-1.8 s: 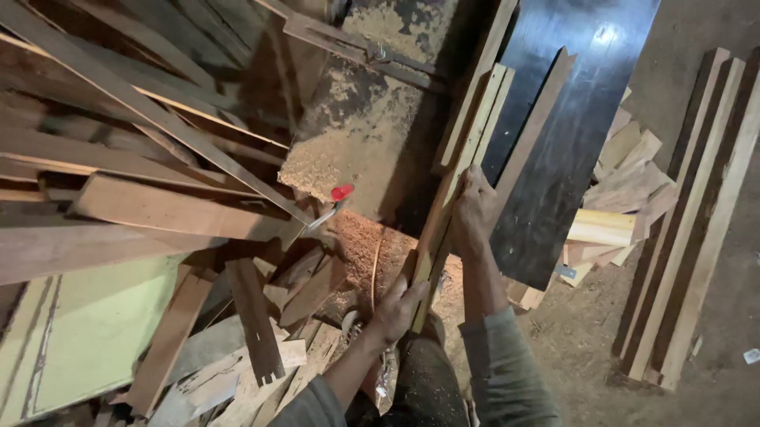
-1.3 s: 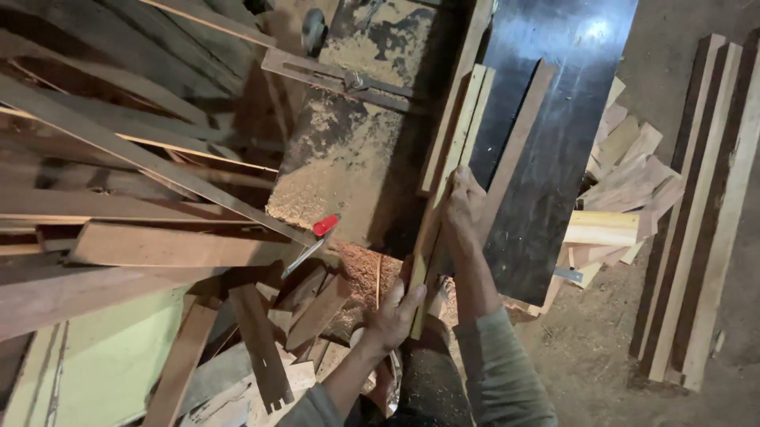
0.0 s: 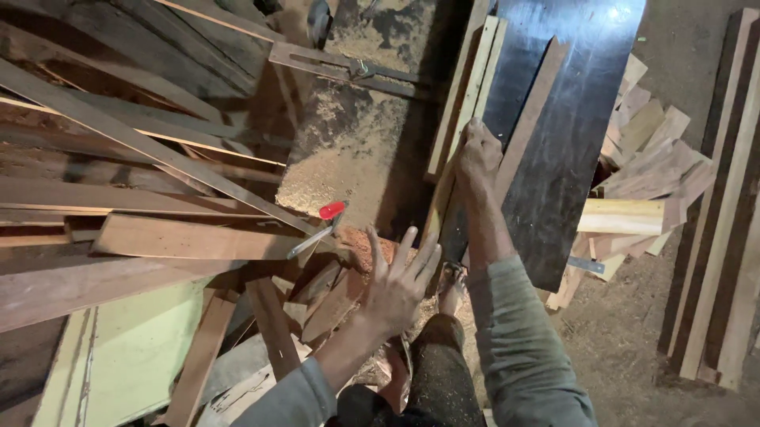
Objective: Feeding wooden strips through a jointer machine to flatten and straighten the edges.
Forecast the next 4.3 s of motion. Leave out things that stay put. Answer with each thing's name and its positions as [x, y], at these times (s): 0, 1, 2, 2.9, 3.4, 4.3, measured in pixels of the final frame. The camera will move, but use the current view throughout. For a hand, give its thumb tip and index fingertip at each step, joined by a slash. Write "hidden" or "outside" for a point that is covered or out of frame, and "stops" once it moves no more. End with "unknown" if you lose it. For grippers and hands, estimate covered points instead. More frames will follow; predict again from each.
yellow wooden plank: [457, 140] [466, 110] [465, 93] [468, 83] [470, 76] [477, 54]
yellow wooden plank: [480, 107] [484, 84] [478, 93] [482, 84] [483, 77] [490, 55]
left hand: [403, 288]/[436, 251] [413, 263]/[443, 225] [423, 231]/[437, 215] [436, 225]/[442, 200] [439, 209]/[444, 181] [448, 184]/[454, 159]
right hand: [476, 119]/[462, 132] [479, 98]/[467, 114] [458, 138]/[465, 135] [463, 124]/[458, 125] [466, 112]/[459, 119] [473, 85]/[467, 95]

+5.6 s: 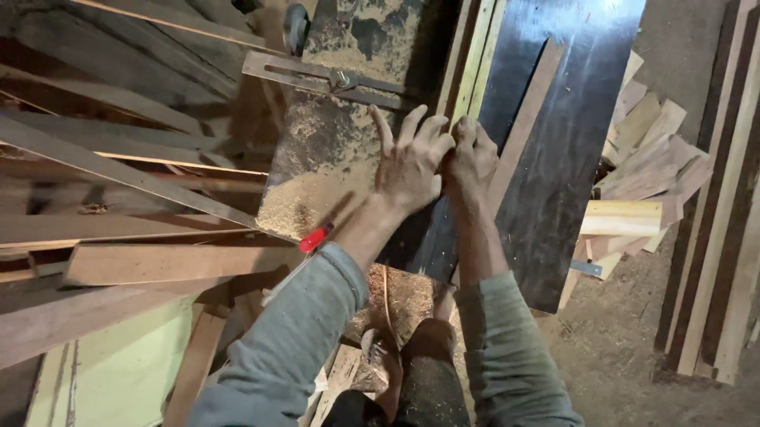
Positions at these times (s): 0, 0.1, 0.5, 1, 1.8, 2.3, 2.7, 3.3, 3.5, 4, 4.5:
yellow wooden plank: [476, 50] [475, 54] [473, 57] [477, 44] [479, 33] [482, 22] [483, 22] outside outside [488, 11] [482, 17]
yellow wooden plank: [489, 50] [487, 55] [487, 57] [491, 44] [493, 32] [495, 21] [496, 21] outside outside [501, 13] [495, 20]
left hand: [433, 173]/[447, 148] [434, 173]/[448, 149] [435, 166]/[451, 141] [434, 133]/[430, 110] [432, 129]/[431, 107] [440, 121]/[463, 102] [458, 108]/[466, 101] [467, 99]/[471, 85] [470, 90]/[481, 69] [467, 77]/[486, 55] [470, 67]/[489, 39]
right hand: [463, 118]/[453, 132] [467, 116]/[456, 127] [471, 105]/[460, 114] [471, 94]/[462, 99] [478, 79]/[466, 97] [485, 59]/[482, 94] [481, 54]/[476, 81] [481, 47]/[471, 69] [511, 78]/[497, 89] [540, 203]/[554, 187] [547, 200]/[555, 186]

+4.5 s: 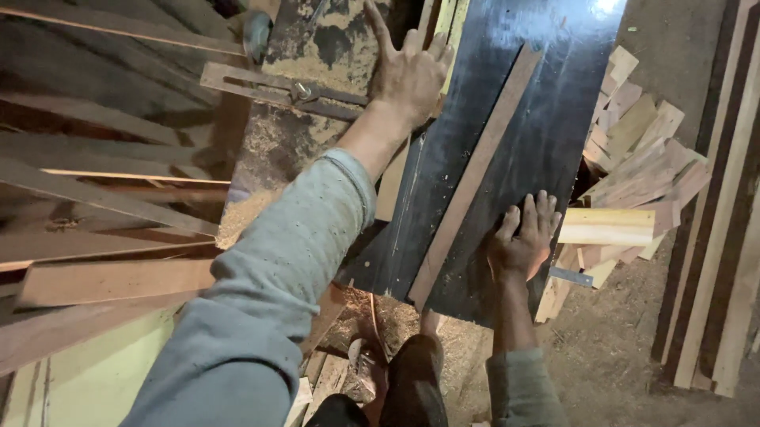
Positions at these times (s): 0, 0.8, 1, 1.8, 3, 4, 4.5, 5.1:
yellow wooden plank: [444, 19] outside outside outside [715, 170] [311, 419] [200, 419] hidden
yellow wooden plank: [458, 21] outside outside outside [722, 186] [652, 196] [620, 201] [620, 201]
left hand: [434, 72]/[453, 42] [424, 49]/[454, 26] [436, 27]/outside outside [746, 281]/[677, 204] outside outside [489, 372]/[479, 353]
right hand: [520, 212]/[530, 196] [512, 207]/[533, 191] [509, 206]/[531, 191] [505, 203]/[534, 184] [735, 191]/[747, 198] outside/[445, 416] [470, 412]/[466, 411] [527, 304]/[555, 300]

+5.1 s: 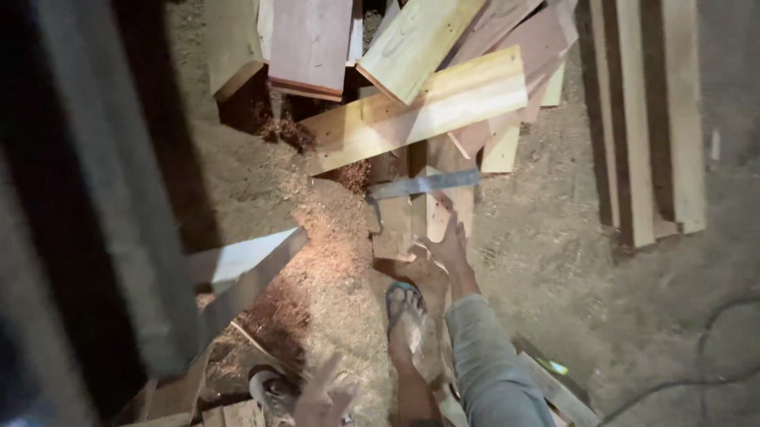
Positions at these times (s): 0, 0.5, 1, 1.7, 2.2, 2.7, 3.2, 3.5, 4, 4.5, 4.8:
thick pale wooden board: [449, 196] [464, 218] outside hidden hidden outside outside outside outside outside outside
left hand: [348, 385]/[339, 353] [401, 356]/[392, 331] outside unknown
right hand: [416, 237]/[456, 213] [460, 261]/[510, 224] outside unknown

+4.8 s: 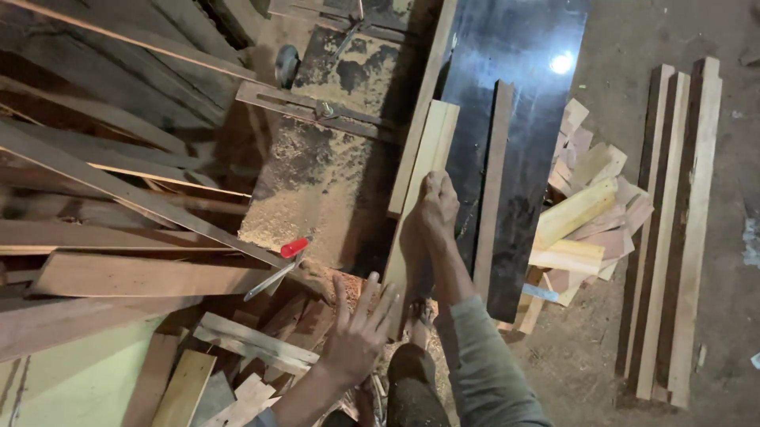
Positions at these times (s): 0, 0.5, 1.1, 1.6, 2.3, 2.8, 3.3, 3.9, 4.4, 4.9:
thick pale wooden board: [416, 208] [417, 198] [421, 179] [425, 168] [429, 161] [430, 150] [432, 142] [435, 135] [437, 125] [434, 122]
left hand: [373, 326]/[401, 298] [383, 323]/[407, 282] [384, 307]/[405, 271] [385, 295]/[408, 258] [389, 283]/[406, 254] [396, 266]/[405, 246] [396, 257]/[408, 237] [390, 255]/[412, 224] [390, 243]/[419, 207] [400, 208]/[404, 190]
right hand: [434, 176]/[434, 174] [438, 163]/[432, 167] [441, 146]/[437, 151] [444, 133]/[441, 139] [424, 171]/[437, 172] [429, 163]/[436, 164] [432, 157]/[433, 158] [428, 198]/[429, 191] [426, 193]/[428, 184] [430, 177]/[433, 171]

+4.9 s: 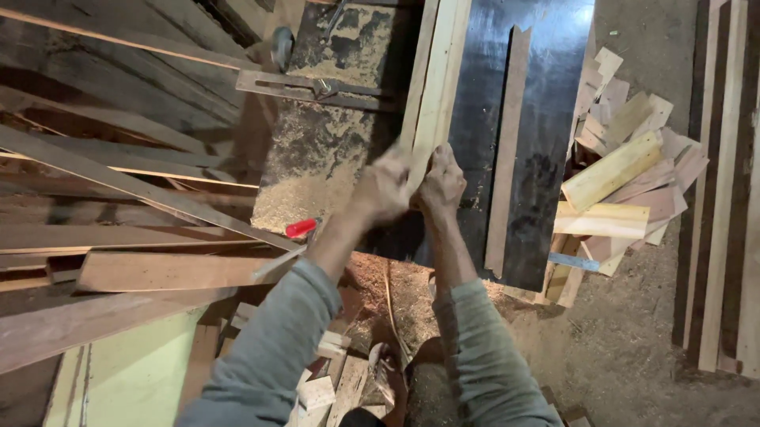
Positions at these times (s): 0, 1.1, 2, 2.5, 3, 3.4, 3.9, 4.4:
thick pale wooden board: [439, 81] [441, 77] [445, 77] [446, 72] [447, 64] [445, 55] [447, 48] [449, 39]
left hand: [412, 178]/[415, 158] [406, 113]/[403, 115] [411, 111]/[405, 113] [408, 116]/[406, 113] stops
right hand: [440, 141]/[444, 135] [448, 119]/[443, 114] [453, 96]/[447, 97] [455, 92]/[444, 109] [453, 85]/[449, 100] [460, 73]/[450, 95] [462, 64]/[450, 85] [464, 55]/[454, 78]

